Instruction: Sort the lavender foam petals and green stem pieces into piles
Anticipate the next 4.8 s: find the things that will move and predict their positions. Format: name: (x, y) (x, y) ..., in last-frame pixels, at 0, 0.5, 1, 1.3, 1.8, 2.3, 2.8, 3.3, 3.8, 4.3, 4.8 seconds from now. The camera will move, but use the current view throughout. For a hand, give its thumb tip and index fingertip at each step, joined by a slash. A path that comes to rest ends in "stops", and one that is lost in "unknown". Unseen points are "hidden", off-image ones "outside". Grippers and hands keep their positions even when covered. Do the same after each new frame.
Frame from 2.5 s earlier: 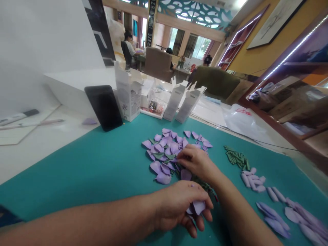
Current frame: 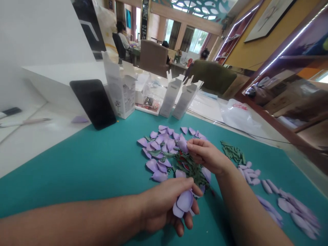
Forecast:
bunch of lavender foam petals: (183, 203) (179, 186) (184, 203) (185, 204) (184, 199) (181, 191) (182, 217) (182, 225) (183, 224) (181, 200) (184, 223)
lavender foam petal: (183, 144) (181, 181) hidden hidden hidden hidden hidden hidden hidden hidden hidden
lavender foam petal: hidden hidden hidden hidden (185, 153) (190, 160) hidden hidden hidden hidden hidden
lavender foam petal: hidden hidden hidden hidden hidden hidden hidden (161, 168) (164, 162) (185, 189) hidden
left hand: (195, 177)/(201, 194) (177, 160)/(194, 176) (201, 193)/(201, 195) (201, 192)/(200, 195) (199, 183)/(198, 190) (175, 159)/(194, 177) (202, 207)/(203, 207) (202, 216)/(207, 222) (204, 213)/(207, 220) (175, 159)/(198, 185) (208, 212)/(209, 219)
right hand: (185, 145)/(189, 150) (190, 157)/(190, 160) (187, 166)/(183, 162) (186, 166)/(183, 164) (185, 149)/(187, 151) (191, 161)/(193, 160) (177, 158)/(173, 160) (167, 168)/(165, 170) (168, 163)/(172, 167) (191, 180)/(194, 186) (166, 157)/(162, 159)

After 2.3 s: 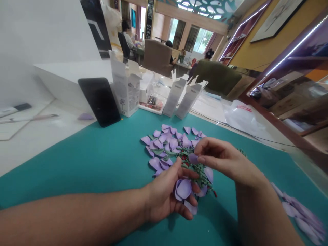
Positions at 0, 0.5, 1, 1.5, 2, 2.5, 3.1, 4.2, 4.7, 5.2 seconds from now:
bunch of lavender foam petals: (183, 189) (183, 214) (183, 222) (183, 221) (181, 198) (183, 220) (184, 224) (177, 184) (277, 244) (296, 222)
lavender foam petal: hidden hidden (163, 166) (167, 160) (187, 187) hidden hidden hidden hidden hidden
left hand: (177, 157)/(196, 176) (204, 205)/(205, 205) (204, 213)/(209, 219) (205, 211)/(208, 218) (178, 157)/(200, 184) (210, 210)/(212, 217) (207, 210)/(213, 224) (179, 150)/(191, 168) (276, 226)/(270, 225) (280, 203)/(281, 202)
right hand: (195, 159)/(196, 158) (180, 156)/(176, 159) (169, 166)/(168, 168) (171, 161)/(175, 165) (194, 178)/(196, 184) (169, 155)/(164, 157) (165, 157)/(163, 158) (202, 176)/(198, 176) outside/(318, 210) (293, 203)/(279, 201)

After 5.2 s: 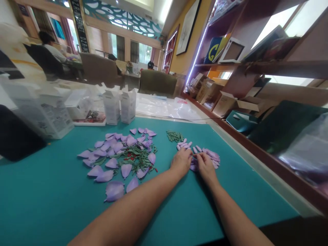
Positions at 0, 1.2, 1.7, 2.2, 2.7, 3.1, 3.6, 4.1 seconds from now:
bunch of lavender foam petals: (194, 163) (191, 162) (184, 168) hidden hidden hidden hidden hidden
left hand: (192, 157)/(194, 156) (186, 149)/(189, 147) (112, 132)/(113, 137) (98, 138)/(98, 137) (105, 147)/(106, 152) (120, 179)/(118, 184) (120, 170)/(121, 162) (122, 179)/(118, 174)
right hand: (196, 154)/(194, 157) (186, 163)/(184, 159) (184, 148)/(182, 146) (139, 125)/(137, 127) (127, 139)/(122, 140) (119, 150)/(115, 151) (127, 143)/(121, 142) (131, 141)/(126, 141)

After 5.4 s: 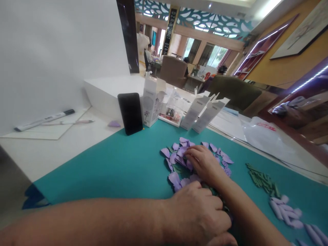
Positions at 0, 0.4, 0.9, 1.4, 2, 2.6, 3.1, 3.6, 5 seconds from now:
bunch of lavender foam petals: hidden hidden hidden (198, 193) (205, 205) (207, 210) (197, 191) (210, 228) (204, 202)
left hand: outside/(218, 226) (228, 207)/(230, 228) (218, 203)/(224, 213) (202, 170)/(210, 190) (215, 200)/(218, 203) (217, 202)/(220, 210) (192, 163)/(210, 184) (233, 231)/(233, 231) (210, 180)/(222, 202)
right hand: (187, 154)/(182, 156) (176, 149)/(174, 151) (199, 150)/(200, 153) (204, 162)/(203, 168) (182, 152)/(177, 152) (184, 156)/(183, 156) (205, 175)/(204, 178) (199, 167)/(194, 168) (209, 170)/(200, 175)

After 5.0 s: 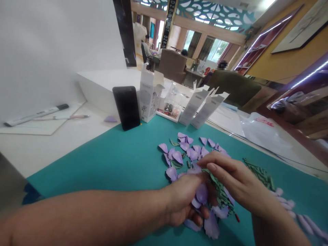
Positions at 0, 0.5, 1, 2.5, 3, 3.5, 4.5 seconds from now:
bunch of lavender foam petals: (200, 195) hidden hidden (206, 213) stops
right hand: (206, 164)/(197, 169) (174, 172)/(163, 167) (178, 162)/(172, 160) (201, 152)/(194, 150) (209, 151)/(199, 147) (194, 156)/(189, 152) (213, 151)/(204, 145)

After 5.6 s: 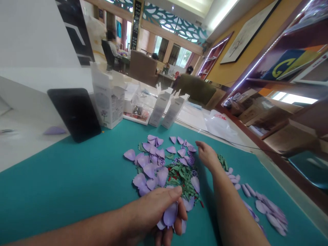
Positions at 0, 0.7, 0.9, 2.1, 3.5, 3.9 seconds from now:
bunch of lavender foam petals: (169, 215) (169, 214) (169, 214) (167, 209) (139, 149) (135, 146)
left hand: (180, 184)/(185, 218) (181, 184)/(185, 216) (181, 184)/(186, 216) (181, 177)/(182, 211) (137, 126)/(145, 143) (133, 123)/(142, 140)
right hand: (199, 147)/(193, 144) (193, 146)/(186, 142) (199, 146)/(194, 141) (182, 150)/(177, 147) (166, 170)/(156, 174) (166, 176)/(156, 181)

